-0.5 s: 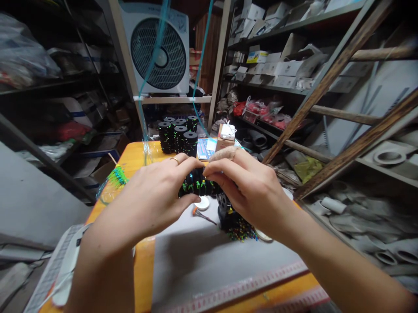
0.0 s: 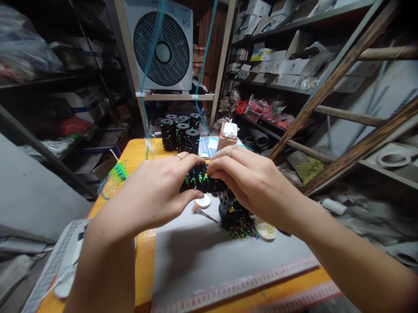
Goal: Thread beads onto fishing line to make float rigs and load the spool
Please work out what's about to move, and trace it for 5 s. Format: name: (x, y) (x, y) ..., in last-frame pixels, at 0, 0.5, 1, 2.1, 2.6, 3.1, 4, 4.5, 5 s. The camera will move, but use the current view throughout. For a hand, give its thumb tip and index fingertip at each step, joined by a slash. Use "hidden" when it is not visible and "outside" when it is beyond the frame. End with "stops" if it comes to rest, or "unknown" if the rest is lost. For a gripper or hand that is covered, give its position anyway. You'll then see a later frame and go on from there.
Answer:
stack of black spools wound with beaded line: (195, 179) (194, 179) (195, 179) (184, 183) stops
small black ring nut: hidden hidden hidden hidden hidden hidden hidden (164, 262) (189, 270)
black winder crank handle: hidden hidden (272, 168) hidden (269, 202) (273, 169) (274, 194) (300, 186) (300, 186)
left hand: (202, 191)/(203, 170) (202, 191)/(203, 166) (201, 190)/(203, 165) (132, 149)/(138, 146) (133, 176)/(140, 164) (133, 175)/(141, 165) (139, 167)/(144, 167) (164, 260)/(166, 233) (154, 259)/(151, 238)
right hand: (216, 173)/(210, 176) (219, 181)/(210, 181) (219, 184)/(209, 179) (299, 210)/(277, 198) (275, 200)/(261, 200) (275, 175)/(266, 171) (274, 194)/(265, 195) (318, 226)/(331, 217) (272, 236)/(267, 219)

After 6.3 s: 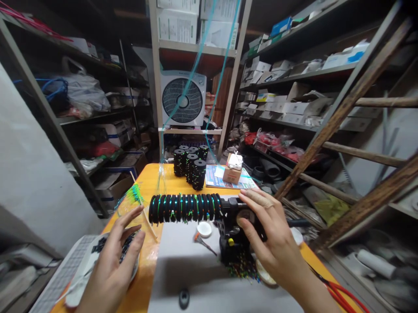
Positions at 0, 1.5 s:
stack of black spools wound with beaded line: (185, 209) (112, 185)
left hand: (141, 228)/(140, 209) (84, 182)/(94, 160)
right hand: (243, 219)/(238, 195) (123, 201)/(132, 183)

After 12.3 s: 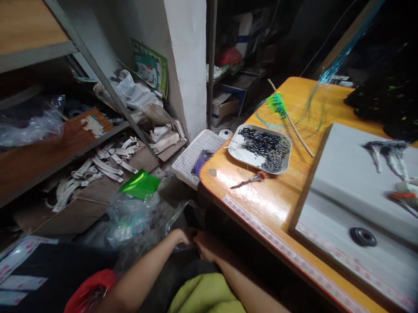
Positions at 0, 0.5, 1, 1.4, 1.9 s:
small bunch of empty black foam spools: hidden (189, 215) (180, 235) (193, 255) (226, 308)
thick bunch of empty black foam spools: hidden hidden (211, 235) (243, 266) outside

